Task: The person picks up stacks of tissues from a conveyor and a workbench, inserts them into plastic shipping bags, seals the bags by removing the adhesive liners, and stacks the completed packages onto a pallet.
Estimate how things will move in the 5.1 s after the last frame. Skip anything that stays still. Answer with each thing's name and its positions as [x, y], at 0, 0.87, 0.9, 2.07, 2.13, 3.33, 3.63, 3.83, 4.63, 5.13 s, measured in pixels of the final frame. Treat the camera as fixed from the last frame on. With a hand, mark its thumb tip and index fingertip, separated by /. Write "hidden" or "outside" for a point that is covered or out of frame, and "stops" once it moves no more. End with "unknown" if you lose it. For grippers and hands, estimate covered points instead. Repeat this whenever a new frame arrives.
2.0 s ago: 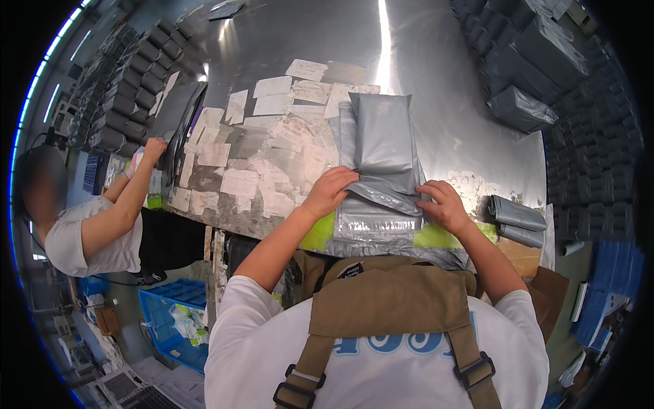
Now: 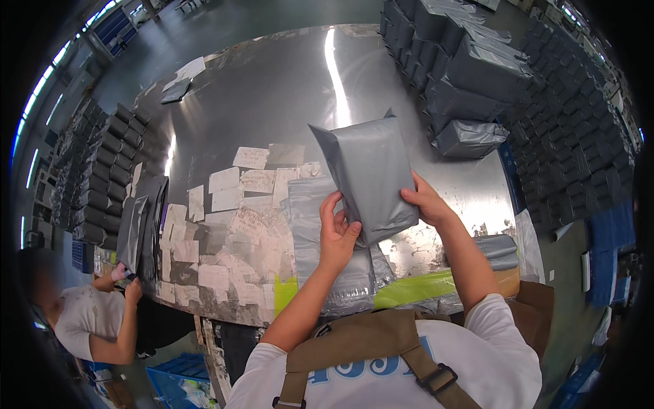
gray plastic shipping bag: [370, 179] [474, 133] stops
gray plastic shipping bag: [325, 243] [325, 243] [325, 243] [343, 239] [338, 236] [337, 237] [337, 237] [337, 237] [337, 237] [333, 230]
white tissue pack: hidden hidden hidden outside outside outside outside [223, 393] [409, 250] [354, 313]
left hand: [356, 221]/[343, 194] [357, 254]/[345, 235] [356, 254]/[344, 235] [335, 283]/[322, 270] [337, 281]/[322, 267] outside [244, 404]/[241, 404] [218, 365]/[221, 365] [336, 279]/[338, 273] [322, 278]/[322, 275]
right hand: [401, 191]/[391, 168] [480, 144]/[477, 132] [471, 152]/[469, 140] [380, 234]/[385, 215] [381, 234]/[388, 214] [386, 224]/[391, 220] [391, 214]/[395, 214] [327, 270]/[317, 255] [431, 254]/[430, 235] [379, 318]/[382, 289]

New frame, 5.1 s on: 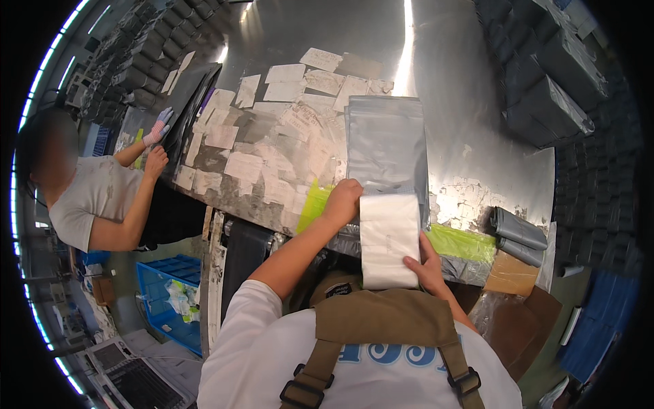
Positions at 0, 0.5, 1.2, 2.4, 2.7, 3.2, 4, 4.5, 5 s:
gray plastic shipping bag: [387, 153] [388, 145] [393, 150] [394, 157] [363, 154] [361, 156] [364, 168] [357, 170] [356, 156]
white tissue pack: [389, 240] [385, 235] [385, 235] [397, 203] hidden hidden hidden hidden hidden
left hand: [362, 197]/[363, 194] [359, 189]/[360, 185] [360, 192]/[361, 185] [364, 211]/[365, 207] [364, 217]/[363, 215] [355, 201]/[349, 198] [338, 218]/[341, 227] [329, 226]/[341, 216] [321, 203]/[325, 206]
right hand: [408, 258]/[419, 228] [422, 200]/[424, 198] [421, 207]/[423, 202] [407, 230]/[406, 221] [383, 213]/[385, 192] [382, 223]/[388, 198] [478, 266]/[479, 267] [426, 219]/[413, 210] [404, 183]/[404, 190]

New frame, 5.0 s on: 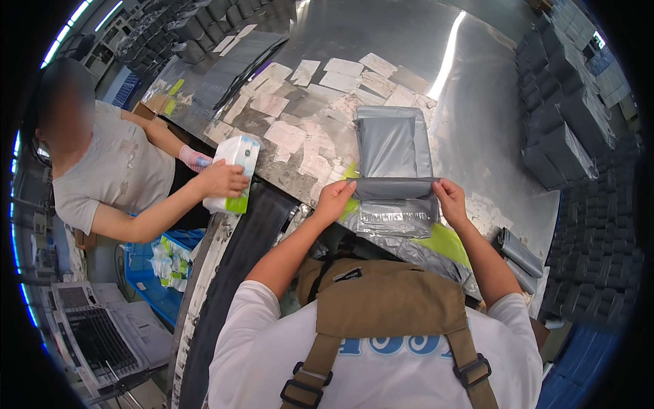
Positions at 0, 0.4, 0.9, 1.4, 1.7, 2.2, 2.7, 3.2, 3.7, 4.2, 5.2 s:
gray plastic shipping bag: [393, 153] [390, 159] [473, 150] [538, 182] stops
white tissue pack: hidden hidden hidden hidden hidden hidden outside outside outside [186, 397] [214, 321]
left hand: [354, 186]/[356, 191] [356, 177]/[349, 172] [441, 181]/[445, 153] [395, 203]/[394, 194] [392, 205]/[391, 196] [394, 209]/[402, 194] [399, 200]/[403, 185] [342, 214]/[341, 208] [220, 287]/[210, 276] [204, 366]/[201, 368] [245, 331]/[210, 296]
right hand: [432, 185]/[429, 192] [413, 179]/[417, 180] [493, 157]/[486, 145] [542, 187]/[548, 165] [525, 180]/[536, 162] [457, 400]/outside [427, 202]/[423, 187] [390, 212]/[383, 208] [360, 221]/[353, 211] [340, 233]/[333, 223] [368, 235]/[361, 234]

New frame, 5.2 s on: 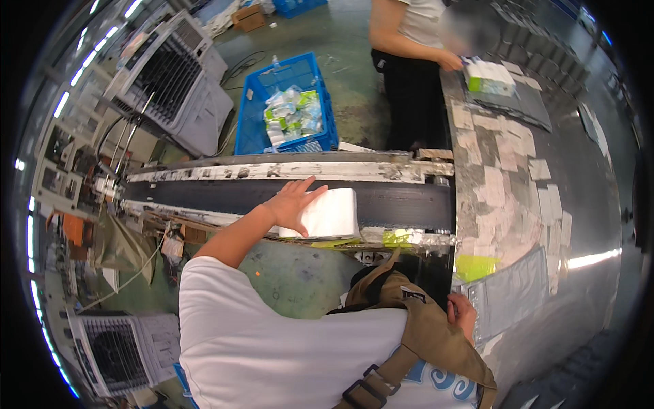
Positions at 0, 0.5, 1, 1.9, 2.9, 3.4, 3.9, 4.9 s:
gray plastic shipping bag: [508, 297] [508, 297] [508, 290] [518, 289] [498, 299] [509, 300] [513, 304] [506, 313]
white tissue pack: [321, 213] [444, 206] [533, 315] [460, 319] [457, 321] hidden hidden hidden
left hand: [305, 235]/[322, 184] [427, 198]/[422, 186] [490, 275]/[500, 274] [491, 286]/[495, 285] [454, 293]/[453, 291] [476, 286]/[473, 281] [479, 288]/[475, 291] [501, 301]/[509, 284]
right hand: [452, 303]/[451, 297] [451, 228]/[462, 219] [522, 332]/[538, 328] [494, 331]/[498, 331] [453, 341]/[454, 341] [477, 341]/[478, 343] [472, 303]/[479, 299] [445, 348]/[450, 346]

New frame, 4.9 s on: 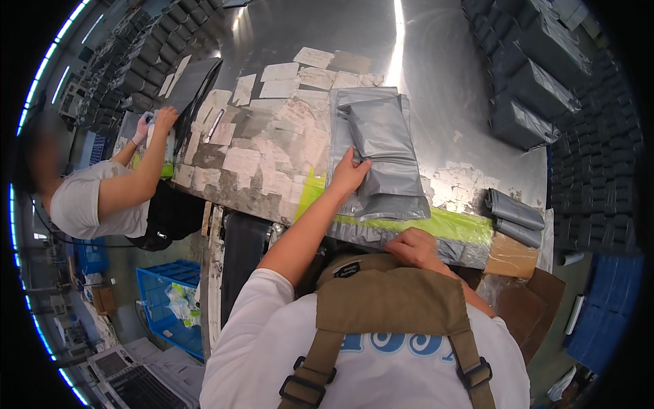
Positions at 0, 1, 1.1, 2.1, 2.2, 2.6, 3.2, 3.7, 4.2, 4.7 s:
gray plastic shipping bag: [386, 155] [381, 147] [382, 147] [395, 137] [402, 138] [515, 144] [525, 151] stops
gray plastic shipping bag: hidden hidden hidden hidden hidden [371, 153] [371, 153] [371, 153] [380, 135] [377, 131]
white tissue pack: hidden hidden hidden [255, 188] [255, 188] [255, 188] [274, 160] [430, 148] [414, 207] [400, 211]
left hand: [367, 164]/[353, 148] [355, 196]/[357, 192] [353, 189]/[354, 192] [370, 154]/[362, 131] [378, 156]/[369, 130] [307, 145]/[290, 127] [268, 155]/[256, 165] [367, 195]/[371, 178] [366, 184]/[367, 180] [365, 174]/[365, 172]
right hand: [399, 250]/[396, 246] [432, 189]/[431, 187] [431, 180]/[428, 183] [430, 147]/[419, 136] [433, 147]/[421, 138] [527, 171]/[534, 129] [488, 135]/[492, 120] [438, 161]/[442, 150] [422, 229]/[434, 202] [422, 171]/[422, 168]

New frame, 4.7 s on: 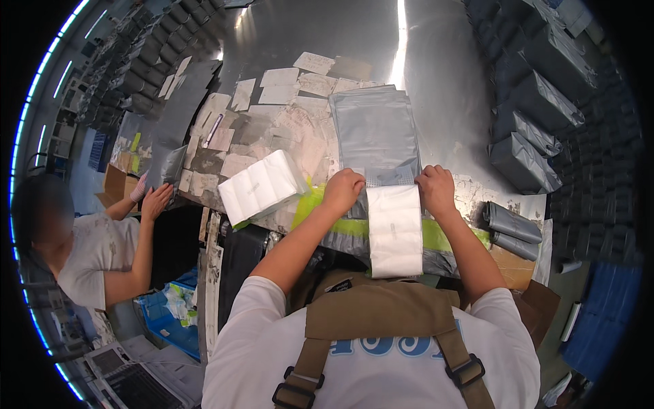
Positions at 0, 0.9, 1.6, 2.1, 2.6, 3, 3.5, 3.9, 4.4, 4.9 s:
gray plastic shipping bag: [376, 141] [383, 148] [390, 155] [392, 155] [391, 159] [387, 154] [390, 156] [387, 141] [383, 142] [493, 123]
left hand: [362, 184]/[363, 182] [359, 202]/[360, 197] [359, 203]/[353, 208] [359, 197]/[363, 202] [348, 202]/[352, 195] [353, 205]/[368, 199] [349, 206]/[364, 201] [350, 169]/[353, 174] [357, 165]/[356, 150] [431, 186]/[436, 156]
right hand: [420, 183]/[420, 179] [420, 203]/[421, 205] [431, 207]/[432, 210] [367, 217]/[368, 211] [498, 299]/[500, 298] [426, 217]/[418, 212] [431, 205]/[426, 199] [429, 165]/[424, 177] [407, 154]/[417, 145] [520, 150]/[528, 114]

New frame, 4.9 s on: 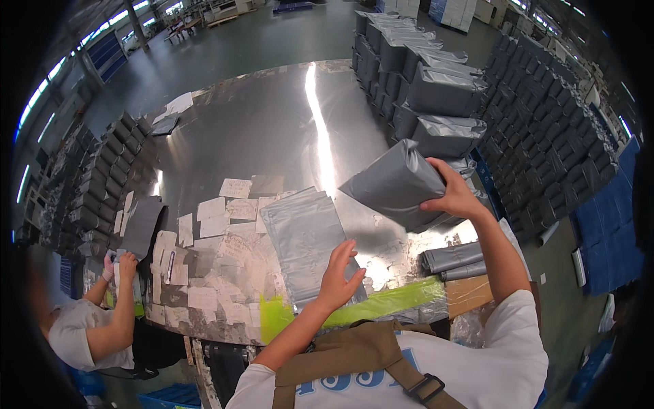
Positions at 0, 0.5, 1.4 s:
gray plastic shipping bag: [399, 187] [454, 160] [454, 160]
left hand: [360, 270]/[354, 244] [323, 290]/[320, 281] [288, 331]/[288, 328]
right hand: [424, 204]/[423, 167] [462, 178]/[469, 156] [504, 136]/[499, 136]

